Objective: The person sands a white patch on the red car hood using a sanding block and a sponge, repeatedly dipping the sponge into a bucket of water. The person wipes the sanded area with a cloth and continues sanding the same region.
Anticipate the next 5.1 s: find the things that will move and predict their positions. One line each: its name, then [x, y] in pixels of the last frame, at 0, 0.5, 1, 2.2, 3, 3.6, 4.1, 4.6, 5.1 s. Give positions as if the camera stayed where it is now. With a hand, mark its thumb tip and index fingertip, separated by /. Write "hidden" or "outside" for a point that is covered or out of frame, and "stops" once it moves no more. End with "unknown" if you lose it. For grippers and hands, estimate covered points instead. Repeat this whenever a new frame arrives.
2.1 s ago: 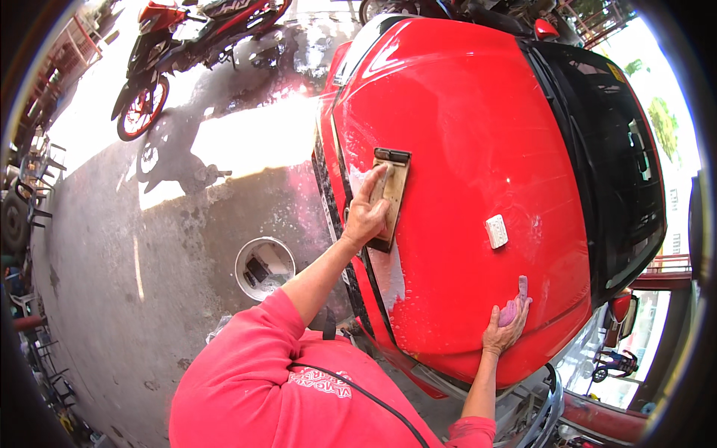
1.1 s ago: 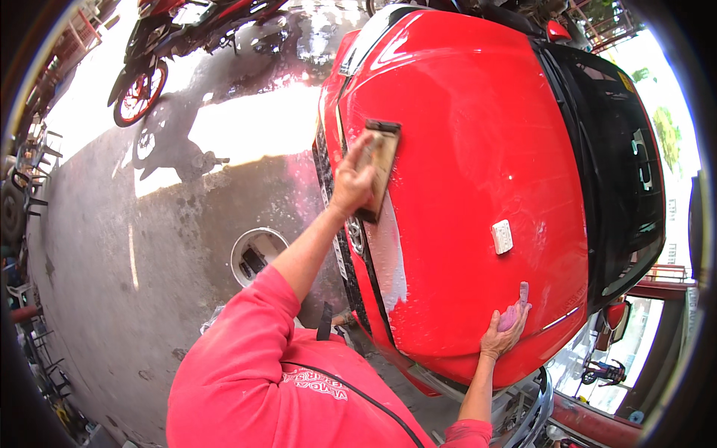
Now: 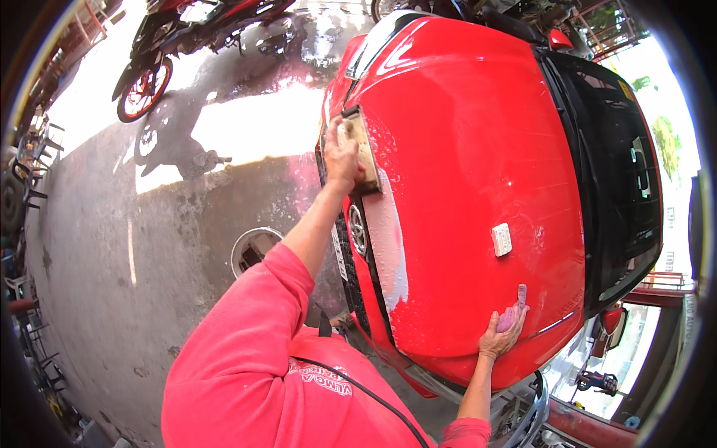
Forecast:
long hand sanding block with handle: [361, 151] [379, 157] [391, 181] [353, 134] [376, 167] [351, 147] [349, 153] [353, 158] [373, 159]
left hand: [352, 145]/[339, 119] [374, 151]/[362, 122] [384, 174]/[380, 140] [347, 123]/[335, 99] [368, 162]/[368, 131] [347, 146]/[340, 119] [343, 148]/[339, 121] [346, 156]/[342, 128] [369, 153]/[360, 125]

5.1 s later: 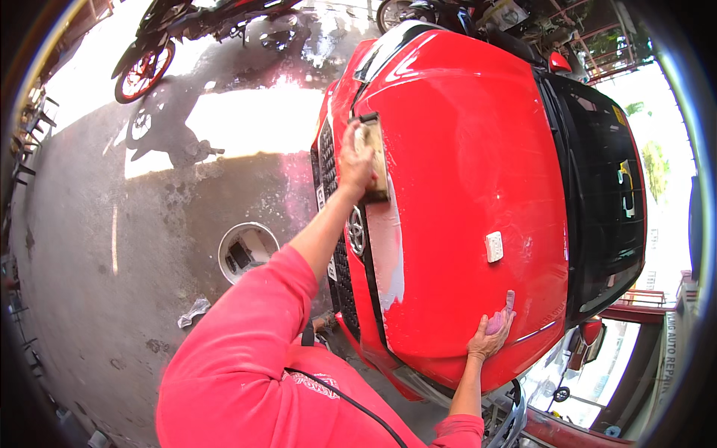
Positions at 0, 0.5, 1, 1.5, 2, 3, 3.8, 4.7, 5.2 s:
long hand sanding block with handle: [371, 159] [398, 189] [403, 205] [396, 198] [387, 182] [354, 148] [354, 141] [396, 254] [405, 252]
left hand: [368, 153]/[360, 124] [397, 184]/[394, 150] [397, 200]/[403, 166] [391, 196]/[397, 165] [382, 176]/[385, 143] [350, 141]/[344, 114] [348, 122]/[335, 104] [393, 240]/[383, 214] [404, 237]/[394, 208]
right hand: [484, 316]/[505, 312] [485, 318]/[507, 313] [484, 319]/[506, 314] [484, 321]/[506, 316] [484, 319]/[506, 315] [484, 316]/[505, 311] [479, 318]/[505, 308] [482, 311]/[507, 299] [482, 307]/[507, 296]

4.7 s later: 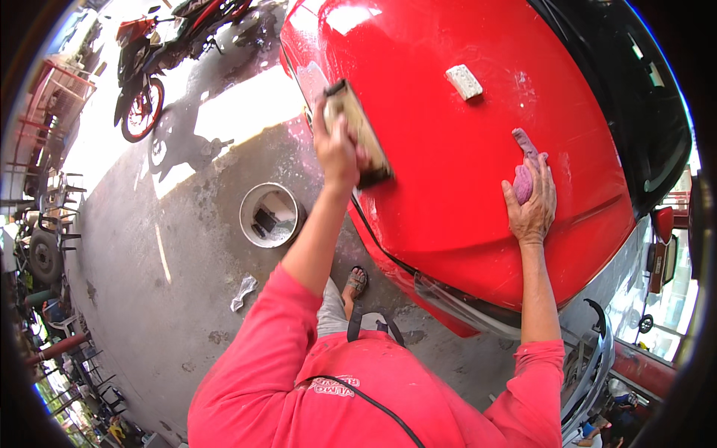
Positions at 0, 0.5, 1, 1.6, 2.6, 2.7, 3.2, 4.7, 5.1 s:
long hand sanding block with handle: [357, 134] [363, 128] [358, 128] [346, 114] [303, 64] [308, 74] [306, 55] [330, 130] [326, 211]
left hand: [341, 117]/[326, 101] [344, 107]/[329, 88] [341, 106]/[322, 86] [327, 93]/[308, 78] [295, 57]/[293, 41] [303, 65]/[300, 49] [303, 47]/[297, 34] [325, 130]/[312, 106] [310, 207]/[325, 194]
right hand: [504, 183]/[531, 158] [502, 176]/[528, 151] [504, 172]/[530, 148] [491, 167]/[517, 142] unknown

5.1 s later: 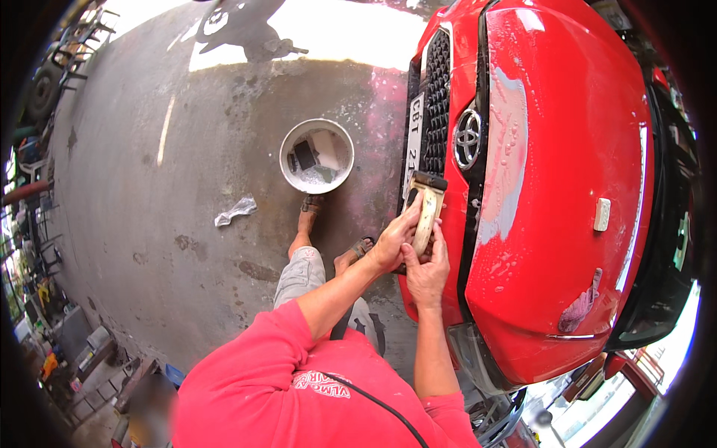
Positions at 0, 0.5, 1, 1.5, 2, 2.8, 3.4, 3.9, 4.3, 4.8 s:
long hand sanding block with handle: [422, 218] [465, 289] [531, 371] [518, 388] [505, 352] [495, 349] [531, 353] [539, 337] [539, 355] [550, 357]
small dark rectangular sponge pad: [304, 155] [304, 155] [315, 138] [329, 119] [344, 98] [531, 63] [491, 312] [510, 215] [495, 36] [482, 26]
left hand: [413, 207]/[422, 194] [312, 164]/[315, 153] [298, 171]/[304, 164] [281, 190]/[288, 168] [349, 98]/[349, 88] [527, 68]/[540, 57] [472, 315]/[503, 313] [494, 216]/[524, 204] [491, 38]/[497, 27] [484, 32]/[488, 18]
right hand: [405, 243]/[438, 225] [468, 291]/[476, 283] [543, 359]/[540, 348] [537, 360]/[536, 348] [524, 347]/[526, 332] [500, 350]/[506, 334] [534, 342]/[527, 337] [539, 333]/[535, 325] [549, 347]/[537, 341] [560, 346]/[549, 339]

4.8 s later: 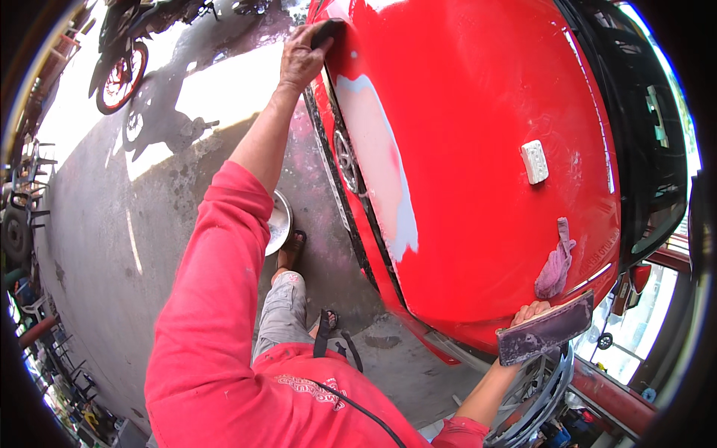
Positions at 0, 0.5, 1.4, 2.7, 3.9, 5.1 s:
long hand sanding block with handle: [546, 329] [549, 305] [546, 335] [548, 310] [547, 318] [524, 305]
small dark rectangular sponge pad: [326, 34] [423, 285] [329, 38] [424, 295] [365, 290] [365, 330]
left hand: [330, 39]/[327, 22] [412, 293]/[425, 272] [333, 45]/[334, 28] [406, 297]/[431, 284] [357, 301]/[363, 283] [359, 338]/[365, 318]
right hand: [554, 314]/[538, 311] [551, 298]/[547, 300] [556, 316]/[538, 316] [553, 295]/[545, 297] [551, 302]/[542, 302] [562, 298]/[551, 296]

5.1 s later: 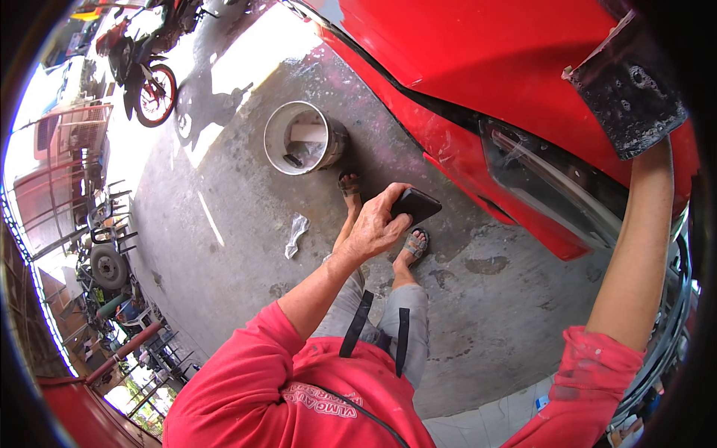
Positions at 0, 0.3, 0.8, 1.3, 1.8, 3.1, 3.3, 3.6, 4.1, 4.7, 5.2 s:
long hand sanding block with handle: [627, 90] [632, 86] [598, 84] [618, 71] [650, 110] hidden hidden hidden hidden hidden hidden
small dark rectangular sponge pad: [413, 206] [403, 174] [410, 202] [364, 58] outside hidden hidden outside [437, 77] [435, 210] [334, 48]
left hand: [406, 218]/[410, 187] [415, 178]/[384, 112] [418, 209]/[407, 149] [377, 81]/[368, 34] outside outside outside outside [436, 112]/[433, 49] [438, 223]/[436, 193] [324, 28]/[307, 8]

